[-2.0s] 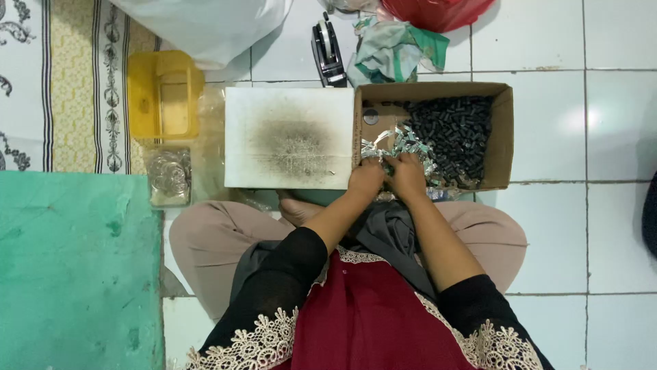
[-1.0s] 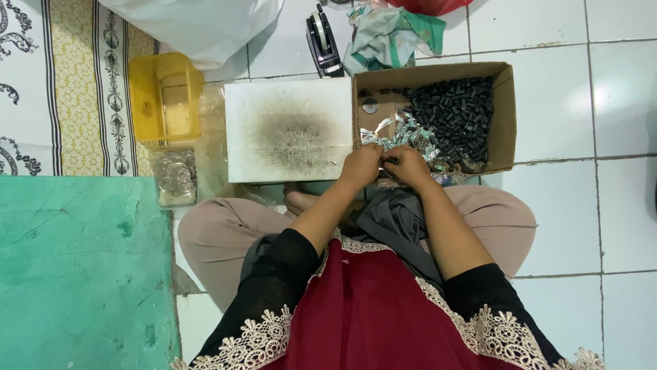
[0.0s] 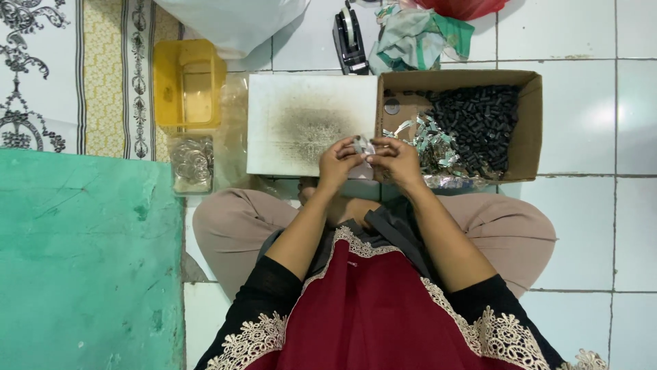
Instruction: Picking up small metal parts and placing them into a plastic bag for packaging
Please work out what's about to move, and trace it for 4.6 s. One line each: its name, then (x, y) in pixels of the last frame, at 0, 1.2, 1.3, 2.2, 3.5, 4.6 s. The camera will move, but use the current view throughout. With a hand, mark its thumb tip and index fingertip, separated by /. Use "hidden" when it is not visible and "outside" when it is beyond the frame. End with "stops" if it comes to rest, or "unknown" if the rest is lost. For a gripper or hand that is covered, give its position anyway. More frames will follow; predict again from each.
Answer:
bunch of small silver metal parts: (362, 148) (322, 140) (322, 140) (322, 140) (322, 140) hidden
bunch of small silver metal parts: hidden hidden hidden hidden (367, 141) (323, 134)
left hand: (365, 155)/(353, 136) (401, 158)/(405, 155) (400, 157)/(401, 158) (400, 156)/(399, 159) (366, 146)/(364, 139) (325, 142)/(321, 138)
right hand: (367, 159)/(373, 140) (413, 155)/(412, 146) (408, 162)/(408, 152) (403, 169)/(406, 162) (405, 158)/(401, 148) (332, 132)/(337, 116)

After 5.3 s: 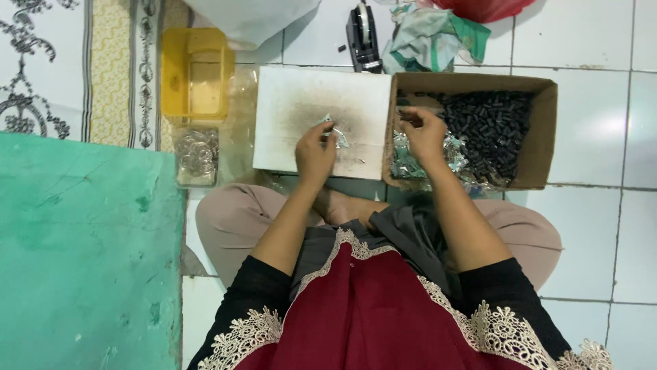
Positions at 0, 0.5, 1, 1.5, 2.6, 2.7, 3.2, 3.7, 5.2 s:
bunch of small silver metal parts: hidden hidden hidden hidden (415, 141) (414, 141) (408, 138) (346, 137) hidden
left hand: (334, 137)/(334, 124) (405, 156)/(405, 157) (402, 156)/(400, 159) (407, 157)/(407, 159) (412, 144)/(405, 130) (412, 144)/(404, 130) (409, 145)/(403, 132) (348, 139)/(340, 127) (402, 158)/(403, 161)
right hand: (401, 124)/(403, 110) (415, 163)/(416, 150) (414, 166)/(416, 156) (413, 170)/(415, 162) (419, 146)/(423, 141) (416, 147)/(421, 143) (411, 147)/(416, 139) (350, 139)/(353, 129) (413, 168)/(410, 157)

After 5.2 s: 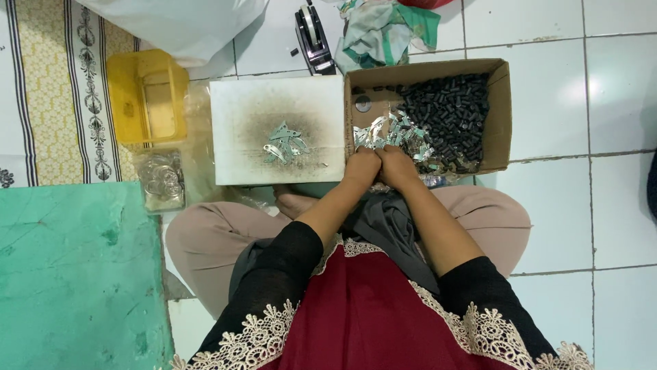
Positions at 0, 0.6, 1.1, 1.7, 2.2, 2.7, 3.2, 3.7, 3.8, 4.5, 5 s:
bunch of small silver metal parts: hidden hidden (376, 148) (369, 150) (330, 152) (278, 146) hidden hidden hidden hidden hidden
left hand: (369, 158)/(370, 160) (364, 158)/(367, 163) (371, 153)/(372, 143) (365, 150)/(364, 143) (325, 156)/(319, 146) (268, 153)/(264, 145) (344, 153)/(346, 145) (370, 154)/(369, 155) (368, 155)/(368, 155) (369, 154)/(370, 154) (373, 147)/(371, 135)
right hand: (379, 167)/(375, 156) (375, 161)/(373, 155) (379, 151)/(381, 141) (374, 150)/(378, 136) (337, 149)/(337, 132) (287, 140)/(280, 124) (360, 127)/(357, 118) (379, 160)/(374, 150) (378, 160)/(374, 152) (376, 159)/(376, 151) (378, 149)/(381, 134)

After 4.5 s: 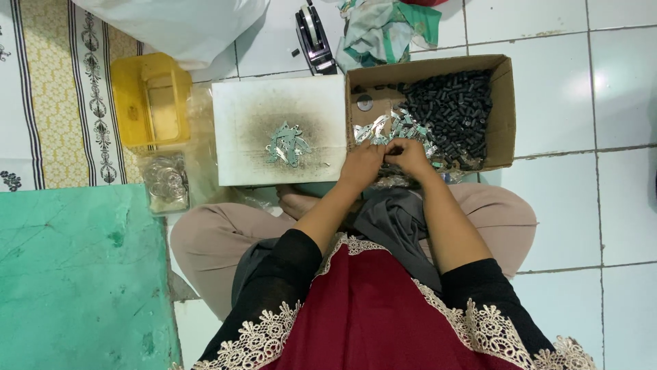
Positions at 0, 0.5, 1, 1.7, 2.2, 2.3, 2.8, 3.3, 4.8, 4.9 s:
bunch of small silver metal parts: hidden (382, 137) (379, 132) (367, 140) (306, 147) (295, 145) hidden hidden hidden hidden
left hand: (375, 153)/(377, 153) (379, 147)/(377, 134) (378, 143)/(373, 129) (371, 151)/(359, 134) (301, 145)/(294, 137) (289, 144)/(283, 136) (279, 137)/(276, 128) (376, 145)/(379, 144) (374, 150)/(377, 152) (378, 150)/(383, 146)
right hand: (382, 158)/(382, 151) (385, 148)/(388, 133) (382, 145)/(385, 136) (371, 145)/(373, 139) (307, 147)/(310, 140) (297, 146)/(298, 142) (322, 136)/(315, 123) (389, 157)/(385, 146) (386, 156)/(384, 151) (386, 152)/(386, 146)

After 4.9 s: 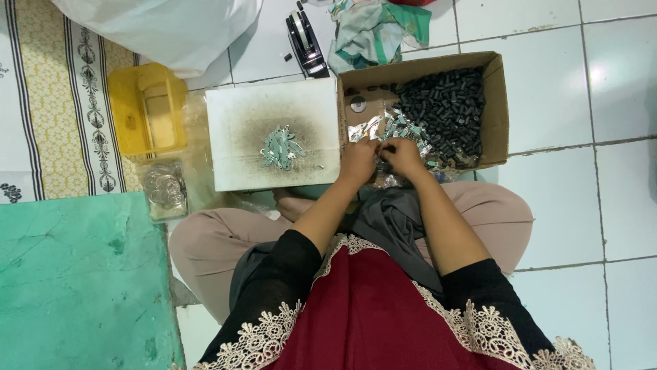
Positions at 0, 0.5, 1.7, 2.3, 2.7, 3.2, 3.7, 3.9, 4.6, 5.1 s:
bunch of small silver metal parts: hidden (368, 148) (349, 150) (316, 155) (295, 155) (278, 149) hidden hidden hidden hidden
left hand: (372, 151)/(376, 147) (363, 138)/(359, 122) (346, 144)/(341, 137) (307, 152)/(307, 143) (289, 154)/(277, 136) (260, 143)/(244, 125) (183, 176)/(168, 165) (197, 197)/(185, 185) (195, 194)/(191, 184) (143, 190)/(139, 179)
right hand: (381, 153)/(380, 147) (373, 150)/(374, 141) (367, 165)/(367, 150) (377, 138)/(377, 133) (297, 149)/(301, 138) (293, 133)/(287, 123) (244, 147)/(234, 141) (210, 175)/(203, 173) (208, 187)/(204, 181) (182, 168)/(182, 161)

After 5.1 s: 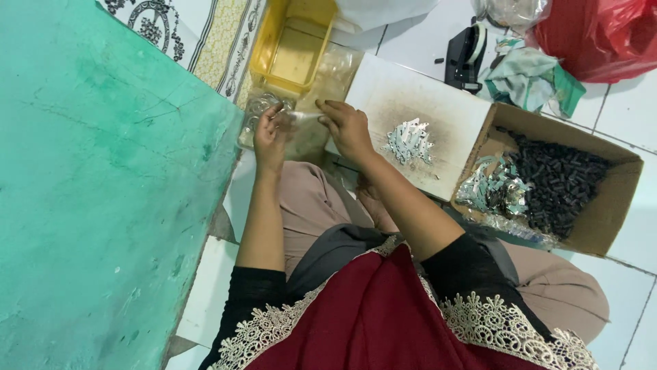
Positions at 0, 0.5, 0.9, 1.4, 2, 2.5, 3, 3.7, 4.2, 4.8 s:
small clear plastic bag: (298, 123) (332, 125) (369, 159) (385, 175) (374, 177) (393, 187) (381, 178) (369, 151) (377, 149) (378, 146)
bunch of small silver metal parts: hidden hidden hidden hidden hidden hidden hidden hidden (409, 133) (428, 133)
left hand: (287, 117)/(280, 104) (332, 137)/(316, 140) (379, 162)/(361, 168) (374, 184)/(379, 174) (363, 170)/(361, 161) (404, 206)/(395, 192) (377, 197)/(389, 196) (354, 158)/(365, 146) (369, 157)/(375, 146) (373, 154)/(372, 148)
right hand: (318, 115)/(318, 107) (358, 125)/(375, 101) (381, 170)/(380, 172) (388, 186)/(394, 174) (378, 191)/(384, 165) (397, 186)/(410, 155) (394, 179)/(400, 151) (398, 156)/(438, 134) (406, 143)/(419, 140) (432, 135)/(440, 131)

